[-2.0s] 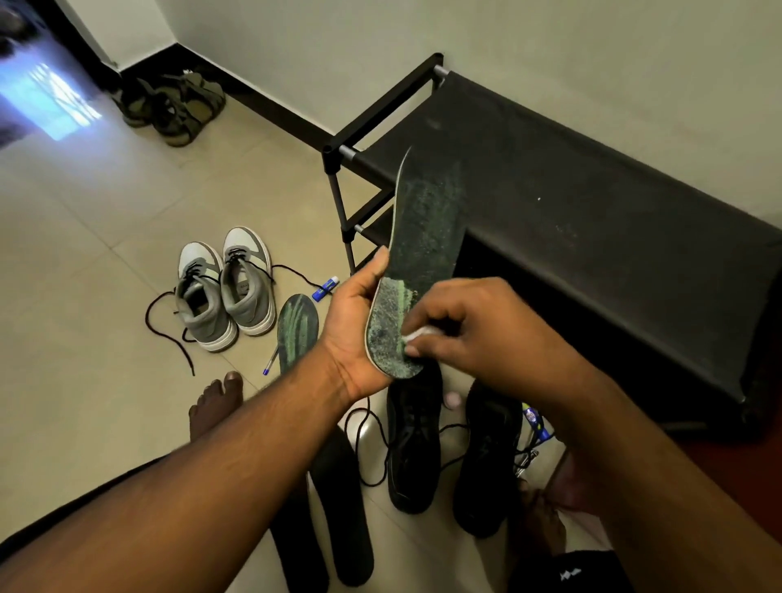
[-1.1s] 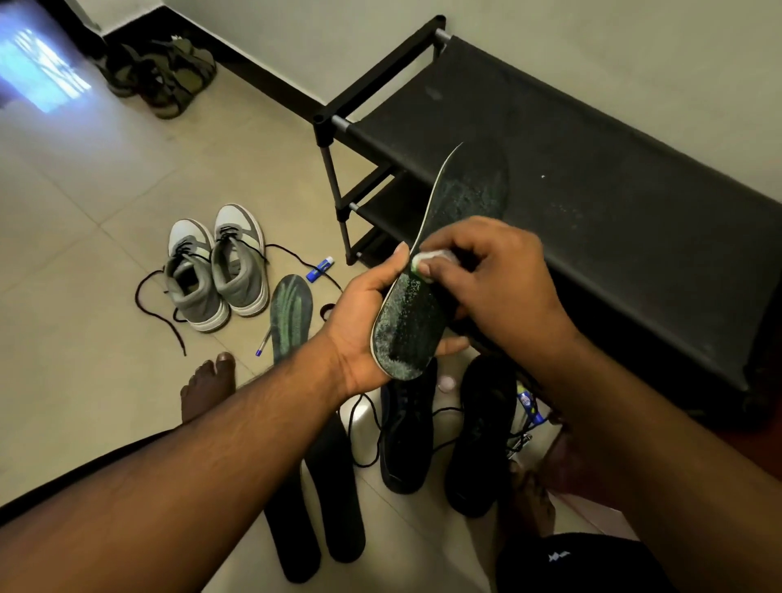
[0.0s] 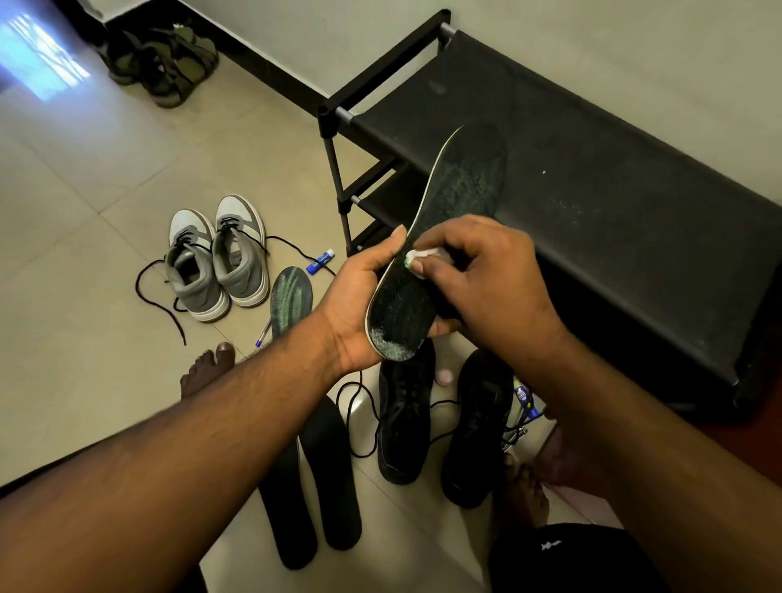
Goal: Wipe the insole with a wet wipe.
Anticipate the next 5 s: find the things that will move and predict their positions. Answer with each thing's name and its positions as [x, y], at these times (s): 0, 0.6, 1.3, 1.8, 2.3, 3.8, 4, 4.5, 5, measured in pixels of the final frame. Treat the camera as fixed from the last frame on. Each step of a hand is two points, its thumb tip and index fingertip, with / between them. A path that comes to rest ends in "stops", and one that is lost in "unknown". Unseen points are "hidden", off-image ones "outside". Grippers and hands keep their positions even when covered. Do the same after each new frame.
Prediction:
black insole with white edge: [440, 220] [415, 212] [387, 176] [398, 190] [393, 184] [333, 190] [334, 197] [337, 181] [343, 181]
folded white wet wipe: [422, 258] [400, 283] [395, 299] [400, 307] [431, 297] [379, 310] [406, 304] [404, 299] [384, 316]
left hand: [408, 232]/[457, 260] [383, 210]/[436, 240] [357, 182]/[407, 196] [364, 194]/[424, 217] [357, 192]/[415, 210] [293, 186]/[383, 213] [287, 191]/[378, 205] [293, 187]/[381, 197] [302, 187]/[389, 207]
right hand: [416, 256]/[414, 248] [386, 284]/[387, 274] [390, 299]/[385, 293] [395, 310]/[385, 304] [424, 299]/[418, 298] [378, 311]/[372, 297] [400, 301]/[392, 288] [401, 300]/[393, 286] [385, 316]/[378, 305]

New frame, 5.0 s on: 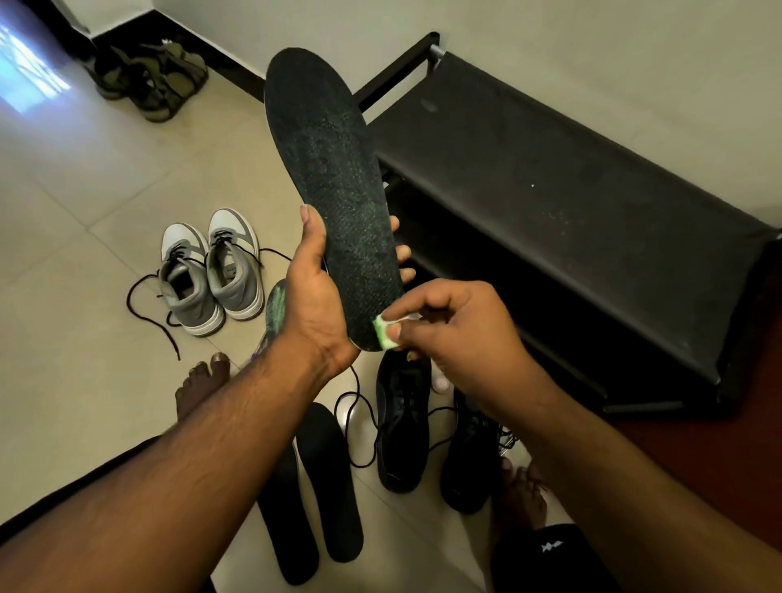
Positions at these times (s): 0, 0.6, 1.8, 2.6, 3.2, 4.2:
black insole with white edge: [345, 199] [340, 197] [368, 214] [368, 216] [375, 222] [373, 239]
folded white wet wipe: [389, 329] [396, 324] [409, 316] [405, 302] [436, 285] [423, 351]
left hand: [307, 207]/[389, 223] [304, 209]/[385, 216] [339, 211]/[415, 236] [341, 211]/[420, 242] [344, 222]/[424, 246] [290, 186]/[401, 209]
right hand: [389, 329]/[383, 319] [396, 323]/[390, 313] [409, 313]/[401, 308] [411, 300]/[405, 291] [436, 280]/[431, 273] [417, 350]/[419, 338]

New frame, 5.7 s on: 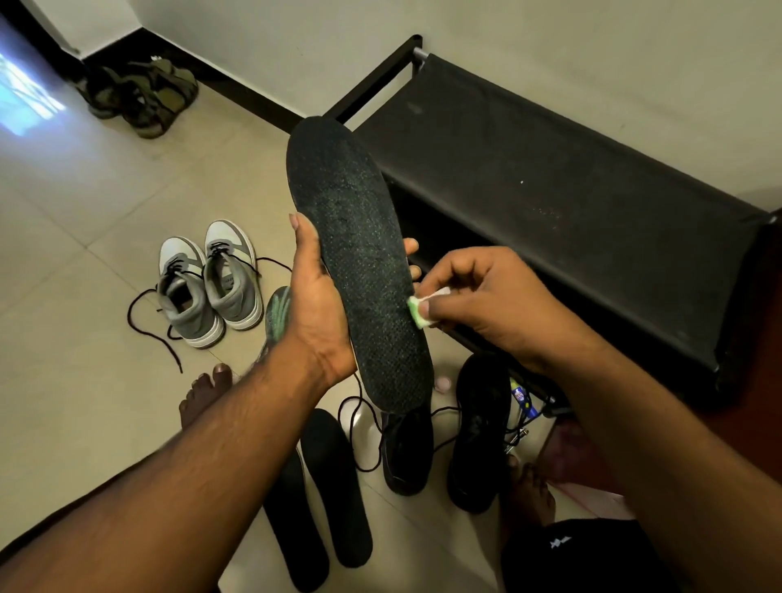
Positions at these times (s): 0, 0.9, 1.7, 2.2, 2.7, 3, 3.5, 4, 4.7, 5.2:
black insole with white edge: [365, 263] [370, 263] [370, 264] [363, 257] [351, 254] [351, 251] [352, 248] [357, 250] [359, 246] [365, 244]
folded white wet wipe: [423, 308] [438, 306] [416, 320] [419, 288] [402, 322] [411, 318] [388, 323] [392, 314] stops
left hand: [299, 216]/[409, 234] [311, 221]/[415, 250] [317, 224]/[421, 259] [310, 213]/[404, 244] [295, 217]/[387, 240] [294, 213]/[379, 230] [311, 221]/[404, 258] [316, 214]/[402, 248] [314, 217]/[405, 247] [319, 220]/[414, 256]
right hand: [419, 309]/[419, 301] [422, 310]/[421, 308] [401, 325]/[399, 321] [409, 294]/[417, 273] [386, 330]/[382, 322] [394, 325]/[393, 314] [368, 331]/[376, 300] [378, 318]/[400, 302] [379, 315]/[385, 300] [375, 317]/[381, 307]

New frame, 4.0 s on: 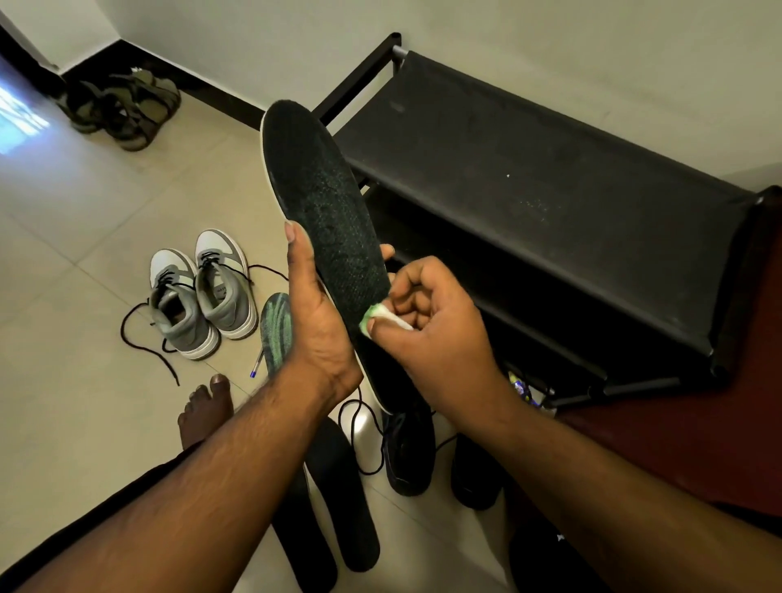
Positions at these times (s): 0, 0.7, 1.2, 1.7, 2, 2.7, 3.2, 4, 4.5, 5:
black insole with white edge: [343, 253] [346, 249] [351, 247] [348, 251] [353, 253] [334, 292] [342, 301] [340, 296] [340, 299] [346, 298]
folded white wet wipe: [382, 317] [384, 312] [382, 314] [393, 307] [419, 293] [392, 315] [376, 342] [390, 329] [378, 343] [375, 338]
left hand: [300, 219]/[389, 249] [297, 223]/[392, 248] [302, 226]/[401, 257] [295, 231]/[409, 258] [289, 231]/[394, 244] [245, 195]/[337, 200] [246, 223]/[344, 220] [247, 216]/[345, 218] [245, 219]/[343, 219] [275, 219]/[353, 218]
right hand: [368, 321]/[389, 304] [369, 318]/[374, 302] [365, 320]/[370, 310] [377, 309]/[382, 300] [410, 289]/[419, 278] [384, 315]/[392, 297] [357, 344]/[354, 337] [373, 334]/[372, 329] [363, 346]/[359, 338] [357, 343]/[355, 334]

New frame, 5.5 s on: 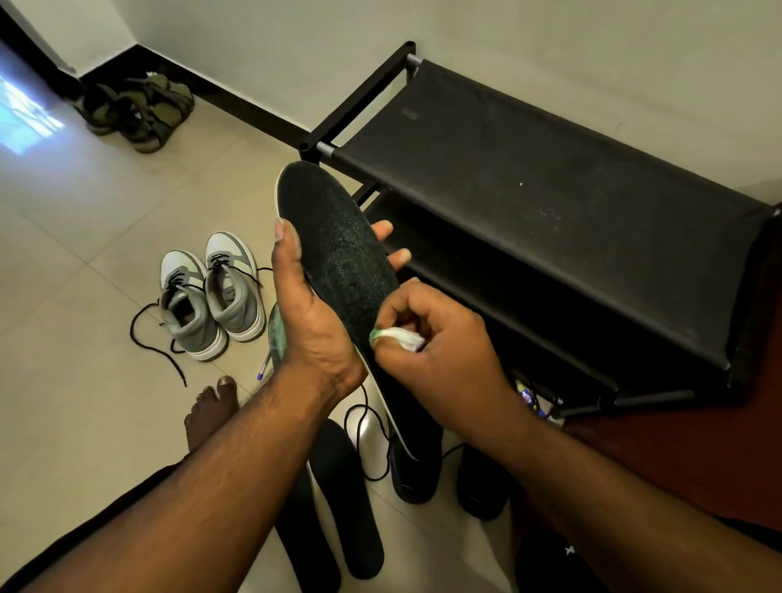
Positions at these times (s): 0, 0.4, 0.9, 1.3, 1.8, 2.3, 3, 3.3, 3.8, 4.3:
black insole with white edge: [360, 304] [363, 305] [367, 309] [365, 309] [370, 320] [371, 322] [371, 325] [382, 332] stops
folded white wet wipe: [397, 339] [388, 342] [387, 344] [403, 336] [398, 342] [406, 336] [409, 331] [428, 317] stops
left hand: [287, 226]/[368, 220] [294, 225]/[373, 227] [306, 231]/[375, 231] [300, 236]/[375, 231] [328, 238]/[376, 229] [293, 227]/[373, 228] [310, 230]/[369, 218] [323, 237]/[376, 227] [303, 228]/[378, 237] [303, 228]/[377, 235]
right hand: [379, 343]/[379, 334] [372, 348]/[371, 339] [374, 347]/[370, 340] [385, 341]/[385, 335] [383, 345]/[383, 340] [391, 340]/[391, 333] [391, 339]/[389, 330] [415, 324]/[412, 315] stops

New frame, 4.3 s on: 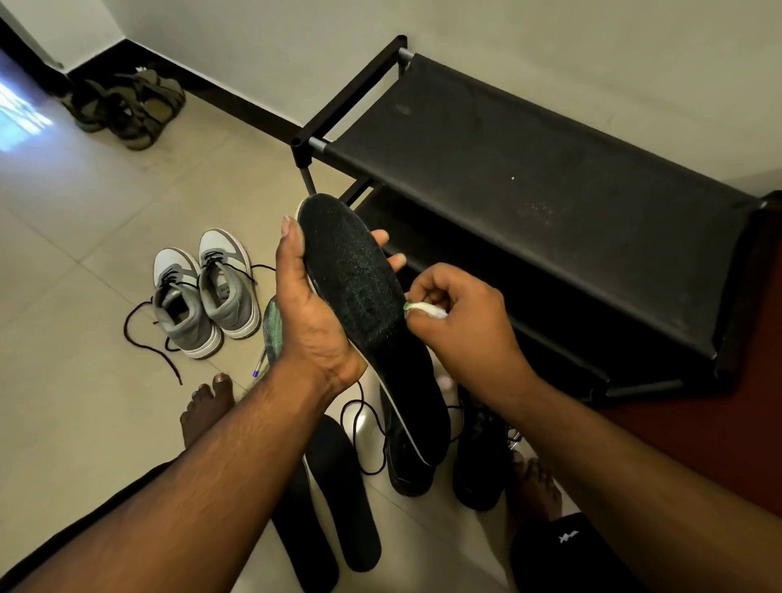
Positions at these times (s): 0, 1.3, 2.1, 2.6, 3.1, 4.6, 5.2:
black insole with white edge: [375, 324] [376, 325] [376, 326] [375, 324] [373, 328] [387, 339] [388, 334]
folded white wet wipe: [425, 309] [396, 315] [388, 313] [363, 336] [379, 330] [414, 307] [428, 284]
left hand: [296, 222]/[370, 229] [296, 224]/[368, 230] [298, 222]/[372, 232] [300, 228]/[370, 234] [297, 228]/[366, 233] [314, 227]/[391, 238] [293, 215]/[376, 228]
right hand: [411, 316]/[409, 307] [383, 323]/[380, 311] [385, 312]/[388, 297] [362, 340]/[356, 318] [372, 333]/[365, 317] [405, 306]/[403, 302] [419, 283]/[417, 277]

